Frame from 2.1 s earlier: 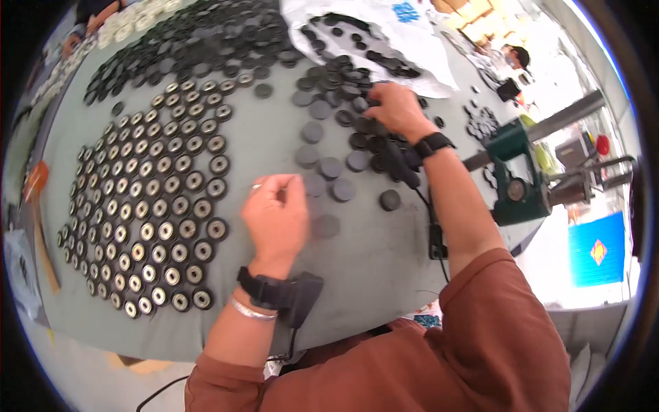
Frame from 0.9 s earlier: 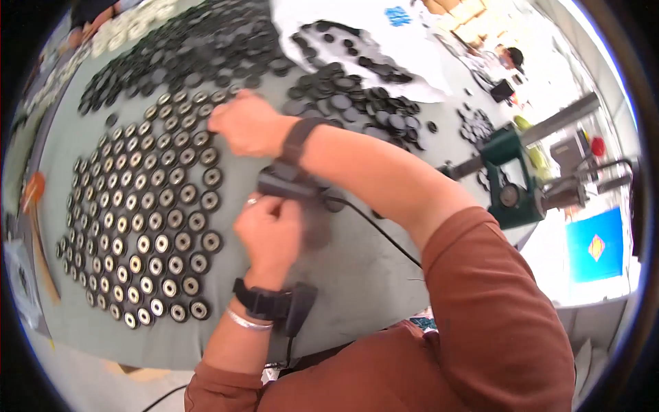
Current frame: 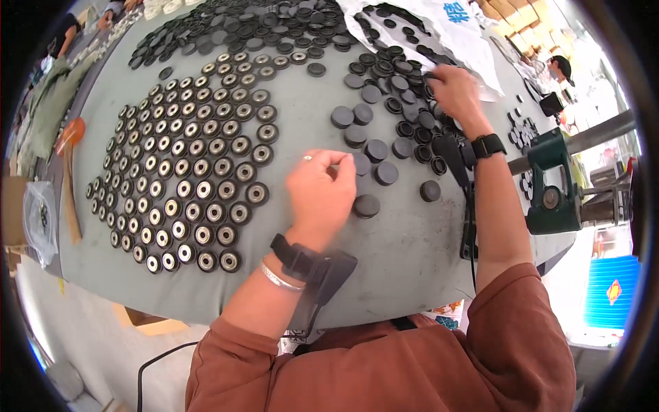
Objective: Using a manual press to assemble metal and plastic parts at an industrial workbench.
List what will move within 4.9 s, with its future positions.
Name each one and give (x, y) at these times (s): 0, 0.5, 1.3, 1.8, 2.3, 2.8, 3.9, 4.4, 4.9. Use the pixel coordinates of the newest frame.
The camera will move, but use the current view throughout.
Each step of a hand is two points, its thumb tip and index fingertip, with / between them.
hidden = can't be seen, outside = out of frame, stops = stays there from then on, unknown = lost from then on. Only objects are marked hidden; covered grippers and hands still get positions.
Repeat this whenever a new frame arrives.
black plastic cap: (430, 76) (268, 132) (287, 123) stops
black plastic cap: hidden hidden hidden hidden (326, 115) (257, 155) hidden (369, 184) (369, 184)
left hand: (349, 158)/(347, 161) (366, 175)/(362, 179) (345, 168)/(345, 159) (338, 158)/(336, 161) (332, 204)/(328, 204) (268, 277)/(266, 278) (251, 275)/(252, 274) (294, 264)/(296, 265) (327, 256)/(325, 261)
right hand: (435, 83)/(432, 74) (270, 122)/(278, 123) (377, 100)/(365, 90) (447, 95)/(447, 92) (332, 107)/(328, 100) (267, 136)/(273, 130) (324, 181)/(324, 174) (457, 91)/(448, 94) (444, 98)/(440, 100)

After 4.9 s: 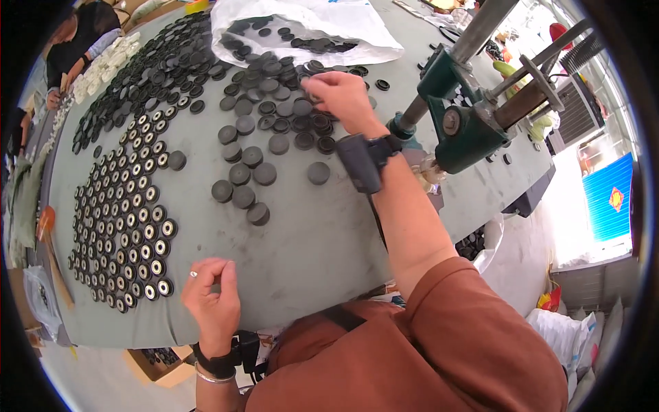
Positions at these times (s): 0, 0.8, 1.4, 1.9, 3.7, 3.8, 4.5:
black plastic cap: (312, 95) (170, 226) (174, 227) (174, 225) hidden hidden hidden
left hand: (228, 267)/(228, 272) (202, 284)/(200, 283) (202, 284)/(202, 286) (202, 283)/(201, 285) (208, 176)/(211, 147) (210, 171)/(210, 142) (175, 176)/(176, 153)
right hand: (303, 83)/(306, 86) (166, 221)/(173, 216) (169, 227)/(181, 220) (169, 225)/(182, 215) (297, 134)/(327, 114) (295, 129)/(323, 114) (225, 129)/(224, 122)

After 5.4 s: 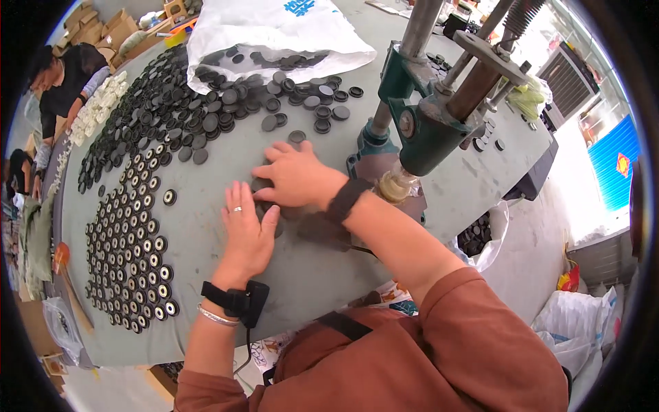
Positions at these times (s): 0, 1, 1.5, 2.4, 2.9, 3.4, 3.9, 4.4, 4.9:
handful of black plastic caps: hidden (223, 186) (214, 191) (218, 190) (214, 187) (210, 183) (190, 216) (204, 195) (215, 191)
group of capped black wheels: (270, 204) (251, 205) stops
left hand: (272, 209)/(241, 184) (210, 175)/(226, 169) (206, 179)/(219, 173) (210, 175)/(223, 167) (202, 180)/(217, 169) (192, 173)/(210, 166) (195, 229)/(201, 221) (211, 191)/(216, 189) (203, 171)/(219, 167)
right hand: (262, 198)/(260, 175) (242, 146)/(248, 136) (240, 109)/(239, 104) (213, 140)/(208, 135) (176, 178)/(166, 174) (202, 157)/(212, 159) (213, 191)/(214, 179) (210, 114)/(220, 114) (208, 155)/(226, 164)

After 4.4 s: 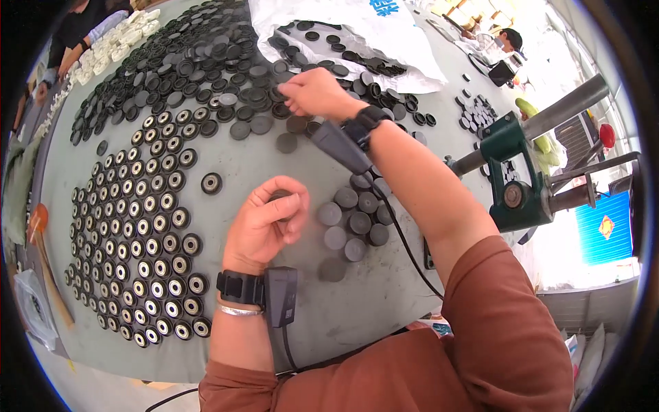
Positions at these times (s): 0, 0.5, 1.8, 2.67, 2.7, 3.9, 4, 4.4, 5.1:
left hand: (294, 197)/(297, 194) (267, 162)/(285, 161) (279, 172)/(287, 162) (284, 171)/(291, 162) (284, 171)/(291, 162) (272, 173)/(282, 162) (275, 173)/(285, 161) (275, 172)/(286, 162) (257, 171)/(273, 159)
right hand: (279, 90)/(285, 92) (284, 145)/(300, 160) (290, 92)/(293, 91) (279, 100)/(280, 84) (274, 101)/(273, 84) (349, 122)/(354, 123) (362, 108)/(366, 109) (325, 95)/(332, 92) (328, 117)/(342, 100)

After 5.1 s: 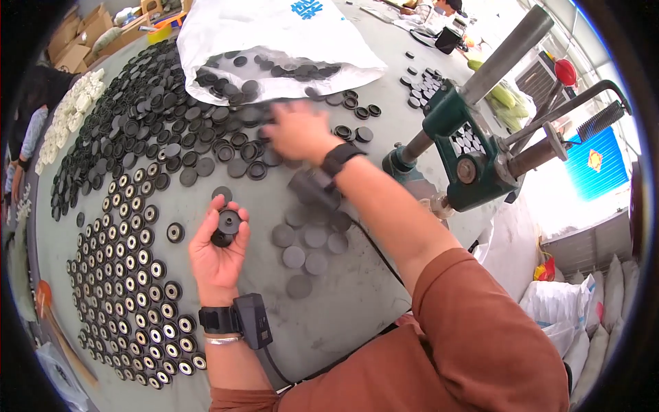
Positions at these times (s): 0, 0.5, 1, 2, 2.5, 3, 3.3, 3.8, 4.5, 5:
black wheel with metal bearing: (175, 232) (175, 232) (175, 232) (174, 223) (170, 218) (214, 248) (252, 270) stops
handful of black plastic caps: (226, 228) (230, 226) (236, 229) outside outside (254, 395) (249, 369) (224, 384) (233, 379) (237, 378)
black plastic cap: hidden hidden hidden hidden hidden hidden hidden (217, 338) (186, 322) (188, 336)
left hand: (207, 213)/(219, 198) (214, 213)/(222, 196) (223, 213)/(231, 198) outside/(243, 411) outside/(253, 404) (233, 388)/(241, 378) (235, 369)/(238, 359) (229, 370)/(227, 366) (238, 368)/(233, 364) (214, 370)/(223, 362)
right hand: (268, 138)/(279, 116) (328, 121)/(329, 106) (224, 134)/(225, 119) (186, 220)/(178, 218) (184, 221)/(174, 216) (232, 247)/(232, 238) (256, 389)/(236, 371) (218, 316)/(221, 307) (188, 304)/(193, 293) (198, 319)/(189, 309)

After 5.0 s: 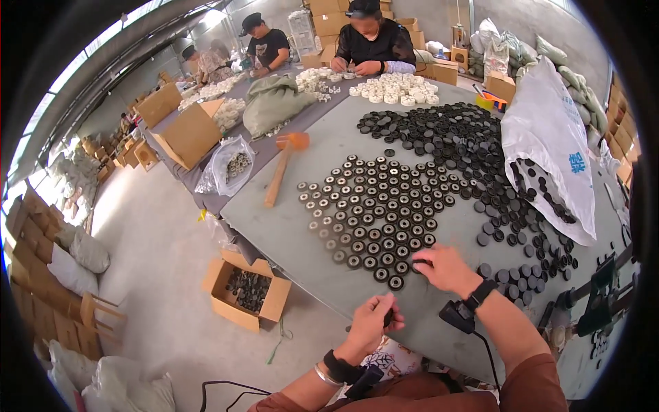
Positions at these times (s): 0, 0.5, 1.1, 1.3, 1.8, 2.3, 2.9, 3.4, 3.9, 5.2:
handful of black plastic caps: (388, 317) (392, 316) (371, 303) (382, 307) (401, 311) (394, 302) (387, 305) (362, 293) (376, 290) (378, 271)
black plastic cap: (420, 264) (426, 277) stops
black plastic cap: hidden hidden (395, 281) (397, 284) (419, 287) stops
left hand: (391, 297)/(394, 302) (373, 296)/(397, 299) (377, 292)/(379, 288) (383, 290)/(386, 283) (402, 294)/(409, 295) (381, 281)/(403, 287) (384, 287)/(397, 290) (357, 274)/(369, 278) (351, 275)/(384, 280) (373, 274)/(367, 267)
right hand: (418, 269)/(419, 260) (397, 333)/(393, 313) (400, 275)/(400, 273) (397, 278)/(402, 278) (431, 284)/(441, 283) (406, 299)/(400, 287) (404, 261)/(413, 258) (400, 264)/(412, 258) (378, 303)/(378, 292) (412, 247)/(417, 245)

